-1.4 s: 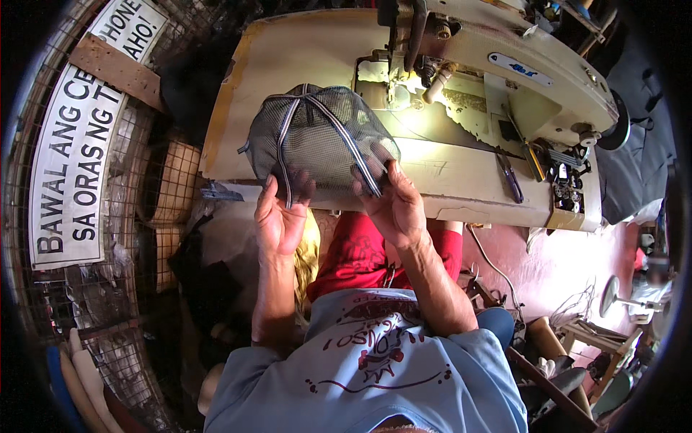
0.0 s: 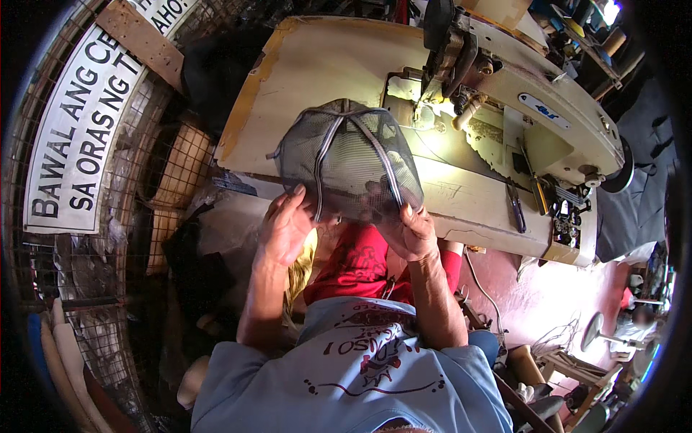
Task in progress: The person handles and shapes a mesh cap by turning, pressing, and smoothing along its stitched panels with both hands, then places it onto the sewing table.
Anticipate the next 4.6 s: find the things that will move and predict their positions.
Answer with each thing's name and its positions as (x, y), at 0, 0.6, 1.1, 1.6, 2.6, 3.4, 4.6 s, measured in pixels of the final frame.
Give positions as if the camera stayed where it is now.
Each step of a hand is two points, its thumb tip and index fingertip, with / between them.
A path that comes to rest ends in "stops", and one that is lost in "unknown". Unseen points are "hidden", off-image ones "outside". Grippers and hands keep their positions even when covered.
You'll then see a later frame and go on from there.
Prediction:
black mesh cap with striped seams: (348, 160) (374, 159) (379, 163) (382, 166) (364, 144) (363, 155) (369, 153)
left hand: (299, 189)/(309, 185) (341, 155)/(335, 121) (368, 160)/(355, 118) (381, 167)/(359, 116) (372, 164)/(324, 74) (371, 150)/(342, 97) (375, 151)/(350, 89)
right hand: (412, 210)/(383, 176) (433, 181)/(414, 154) (354, 176)/(361, 147) (391, 161)/(365, 147) (355, 171)/(358, 147) (373, 142)/(356, 119) (363, 144)/(352, 118)

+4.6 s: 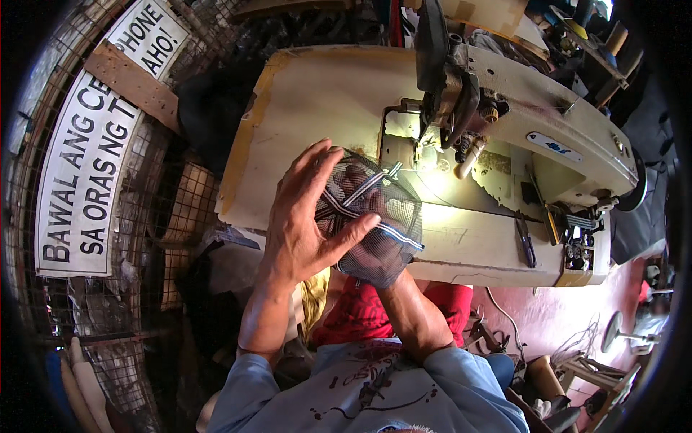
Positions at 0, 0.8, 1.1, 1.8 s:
left hand: (370, 215)/(338, 150) (380, 237)/(344, 160) (258, 207)/(268, 162) (373, 240)/(308, 190)
right hand: (359, 205)/(347, 172) (381, 204)/(345, 182) (428, 194)/(351, 171) (384, 223)/(362, 196)

